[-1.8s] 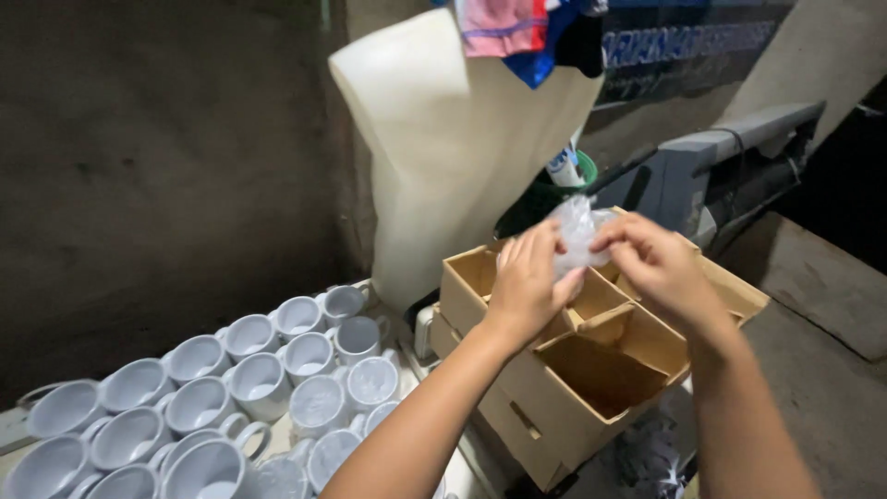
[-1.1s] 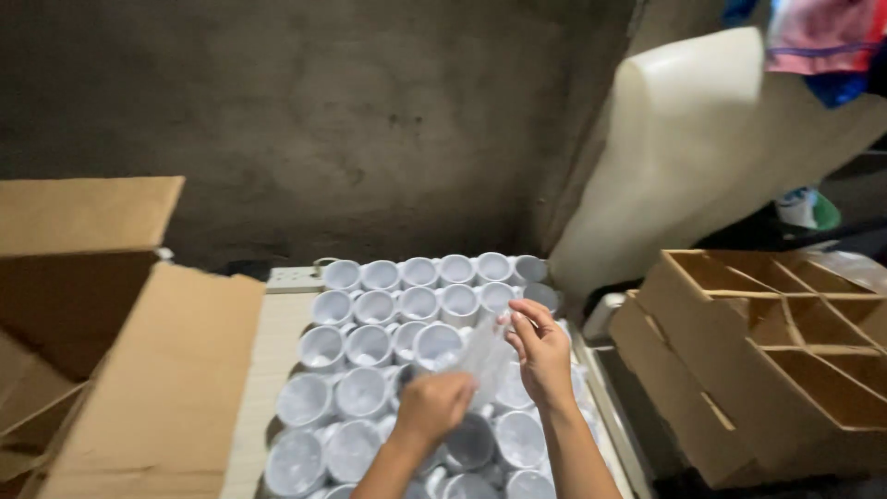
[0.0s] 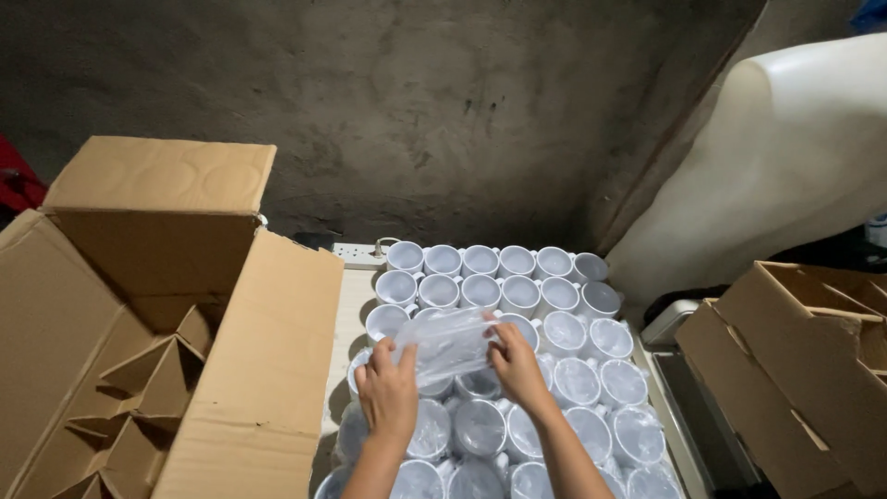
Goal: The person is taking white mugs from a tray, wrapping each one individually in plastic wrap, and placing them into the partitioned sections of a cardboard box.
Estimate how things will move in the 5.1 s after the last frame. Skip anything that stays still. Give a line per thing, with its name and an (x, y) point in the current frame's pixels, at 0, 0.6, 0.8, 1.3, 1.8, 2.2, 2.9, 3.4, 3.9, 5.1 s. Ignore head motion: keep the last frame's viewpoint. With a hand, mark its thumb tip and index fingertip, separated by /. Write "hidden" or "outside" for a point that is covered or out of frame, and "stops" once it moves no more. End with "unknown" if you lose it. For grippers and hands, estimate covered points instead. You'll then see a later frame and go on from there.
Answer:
clear plastic bag: (446, 345) (459, 328) (466, 325) (465, 320) (479, 326) (523, 323) (520, 387) (520, 385) (515, 384) (550, 353)
white ceramic mug: (510, 341) (510, 341) (508, 349) (506, 351) (537, 358) (564, 355) (536, 356) (532, 364) (514, 370) (521, 373)
left hand: (406, 364)/(412, 340) (420, 358)/(416, 317) (423, 351)/(419, 313) (431, 348)/(424, 317) (444, 346)/(442, 317) (518, 346)/(511, 307) (501, 380)/(507, 332) (511, 360)/(523, 321) (511, 358)/(500, 329) (535, 397)/(522, 335)
right hand: (494, 348)/(486, 316) (503, 326)/(498, 312) (517, 310)/(509, 304) (516, 324)/(523, 325) (557, 332)/(561, 327) (588, 326)/(573, 320) (564, 334)/(563, 329) (545, 336)/(553, 336) (522, 343)/(529, 342) (572, 331)/(570, 334)

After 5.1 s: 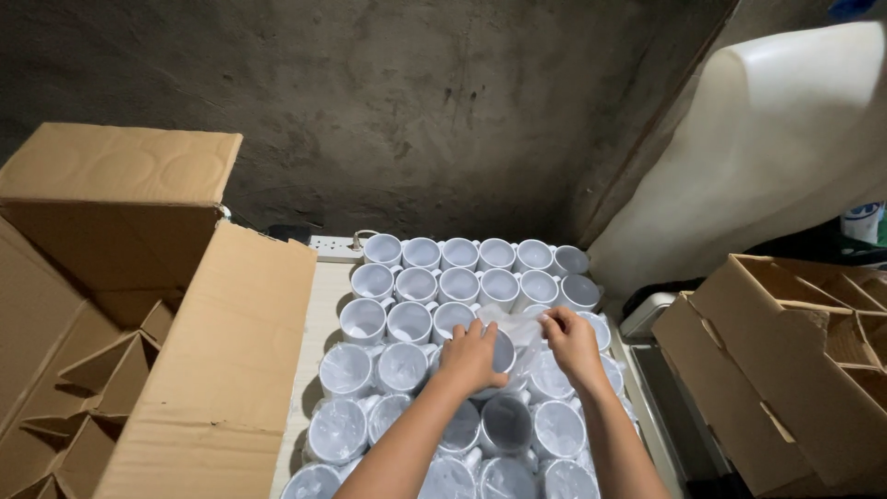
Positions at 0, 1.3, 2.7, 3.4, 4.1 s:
clear plastic bag: (518, 341) (483, 353) (487, 358) (494, 351) (516, 297)
white ceramic mug: (492, 360) (482, 370) (487, 360) (494, 354) (516, 297)
left hand: (503, 384)/(491, 323) (480, 326)/(481, 337) (490, 357)/(492, 347) (478, 332)/(479, 317) (503, 282)/(501, 265)
right hand: (541, 318)/(539, 321) (499, 356)/(500, 351) (498, 352)/(493, 340) (496, 338)/(507, 309) (520, 282)/(524, 276)

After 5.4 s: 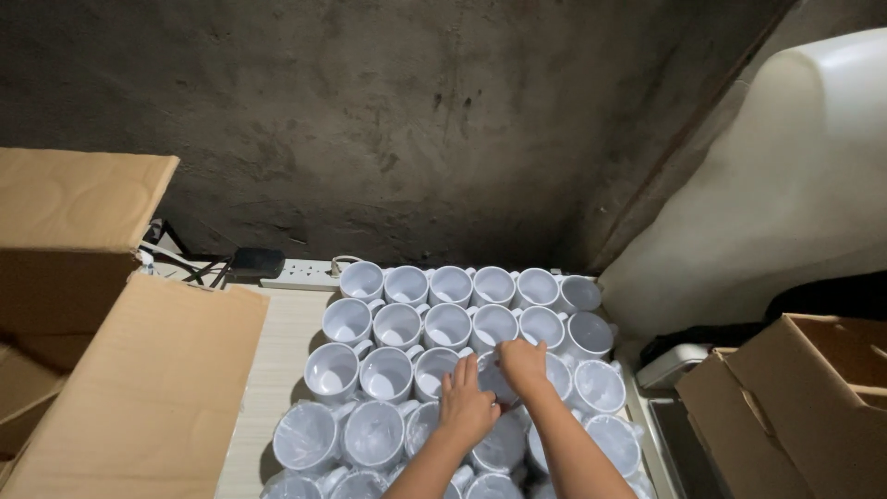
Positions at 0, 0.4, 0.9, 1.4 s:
clear plastic bag: (496, 378) (488, 376) (482, 377) (441, 369)
white ceramic mug: (496, 378) (488, 376) (482, 377) (441, 369)
left hand: (498, 411)/(490, 404) (498, 406)/(486, 397) (453, 398)/(454, 377) (421, 407)/(409, 371)
right hand: (504, 363)/(503, 360) (502, 370)/(501, 356) (462, 368)/(468, 338) (411, 386)/(447, 341)

